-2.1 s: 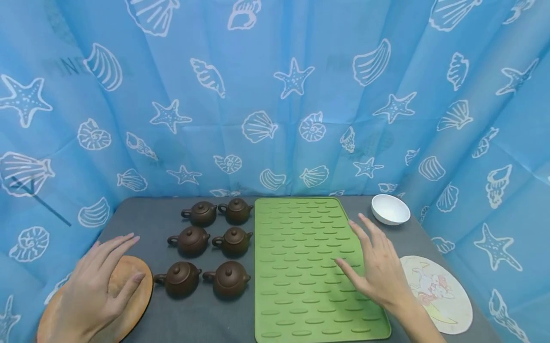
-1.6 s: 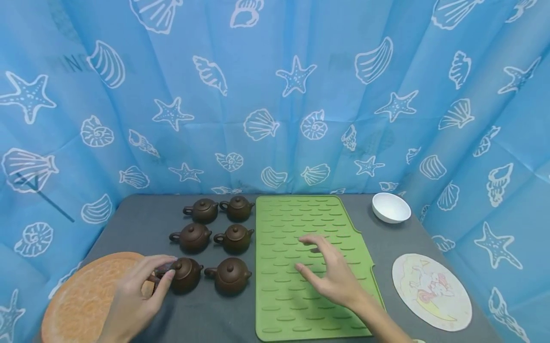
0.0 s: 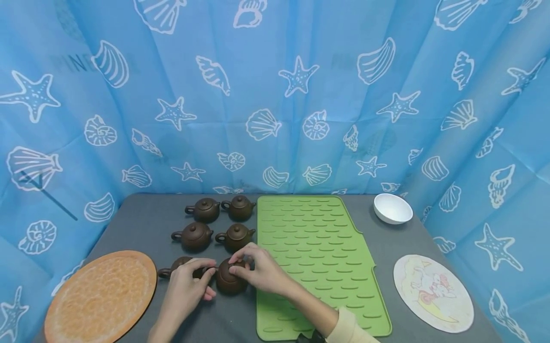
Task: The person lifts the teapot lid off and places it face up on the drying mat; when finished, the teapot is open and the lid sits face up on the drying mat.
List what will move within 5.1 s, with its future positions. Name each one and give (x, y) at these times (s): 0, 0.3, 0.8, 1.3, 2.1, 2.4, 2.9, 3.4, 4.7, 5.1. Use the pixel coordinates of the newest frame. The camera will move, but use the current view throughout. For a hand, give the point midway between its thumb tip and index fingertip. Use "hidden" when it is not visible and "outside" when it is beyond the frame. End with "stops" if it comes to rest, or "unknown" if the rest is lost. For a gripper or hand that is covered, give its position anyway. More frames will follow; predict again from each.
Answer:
brown clay teapot lid: (231, 269) (231, 268) (239, 262) (262, 249) (276, 255) (274, 258) stops
left hand: (221, 267) (222, 267) (221, 267) (222, 267) (221, 267) (221, 267) (221, 267) (221, 267) (220, 243) (226, 238)
right hand: (235, 267) (234, 266) (246, 257) (266, 243) (278, 258) (278, 259) (276, 260) (274, 260) (268, 234) (253, 232)

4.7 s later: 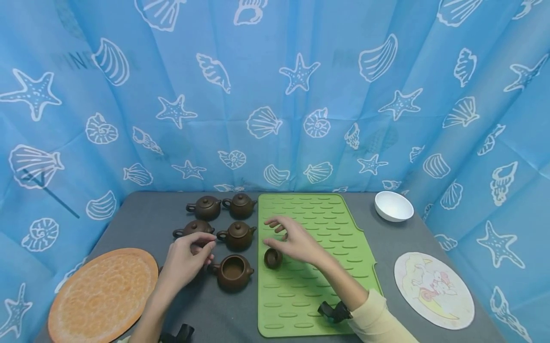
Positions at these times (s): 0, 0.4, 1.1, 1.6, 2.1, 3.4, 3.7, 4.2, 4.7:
brown clay teapot lid: (238, 230) (238, 230) (238, 229) (238, 229) (238, 228) (267, 229) (272, 233) (292, 239) (300, 251)
left hand: (221, 241) (228, 236) (229, 231) stops
right hand: (269, 232) (254, 230) (243, 227) (241, 227) (241, 226) (270, 223) (277, 228) (293, 239) (305, 251)

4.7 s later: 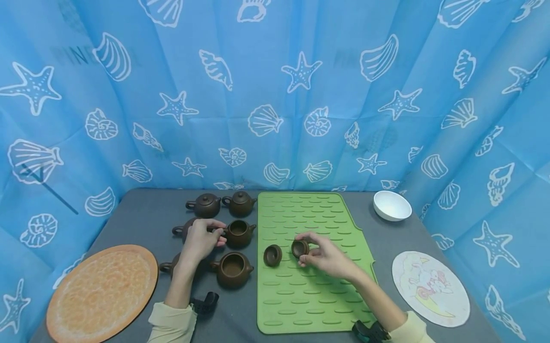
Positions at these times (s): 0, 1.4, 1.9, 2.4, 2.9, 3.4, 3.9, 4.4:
brown clay teapot lid: (241, 197) (241, 197) (241, 197) (241, 197) (240, 197) (240, 197) (240, 196) (252, 197)
left hand: (228, 229) (228, 228) (229, 215) (232, 199) stops
right hand: (305, 249) (301, 250) (293, 225) (265, 204) (248, 196) (245, 195) (245, 193) (259, 194)

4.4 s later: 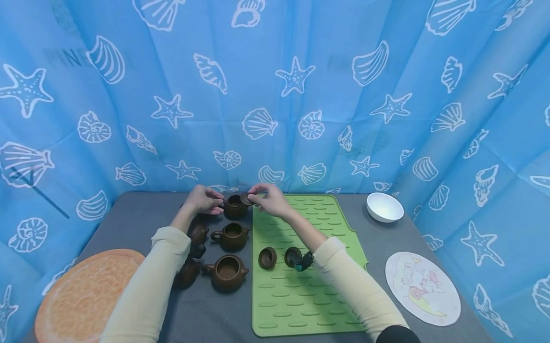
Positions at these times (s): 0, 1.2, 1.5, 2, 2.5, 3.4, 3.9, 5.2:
brown clay teapot lid: (247, 199) (300, 227) (310, 238) (317, 253) stops
left hand: (228, 200) (228, 200) (228, 200) (228, 200) (228, 200) (227, 197) (214, 192) (189, 205)
right hand: (254, 196) (305, 222) (312, 239) (323, 253) (321, 255) (321, 251) (307, 231) (218, 196)

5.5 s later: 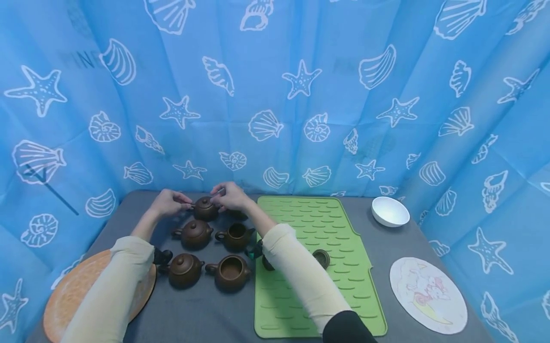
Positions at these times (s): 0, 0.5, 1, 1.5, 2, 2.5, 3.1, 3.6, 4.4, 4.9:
brown clay teapot lid: (205, 202) (203, 203) (202, 203) (205, 197) (232, 190) (266, 194) (276, 211) (276, 224) (271, 232) (271, 232)
right hand: (217, 197) (210, 200) (209, 202) (210, 196) (239, 189) (272, 190) (281, 206) (278, 225) (274, 235) (273, 234)

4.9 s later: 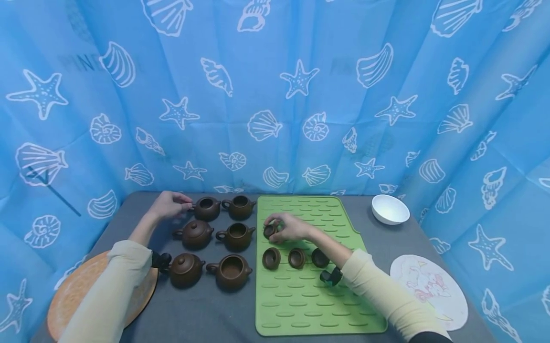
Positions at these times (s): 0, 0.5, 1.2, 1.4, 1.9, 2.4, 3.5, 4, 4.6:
brown clay teapot lid: (195, 229) (195, 229) (195, 229) (195, 229) (194, 229) (194, 227) (216, 217) (261, 210) (287, 220)
left hand: (196, 204) (193, 206) (188, 227) stops
right hand: (273, 234) (274, 225) (248, 218) (233, 218) (201, 222) (197, 226) (222, 214) (267, 205) (290, 214)

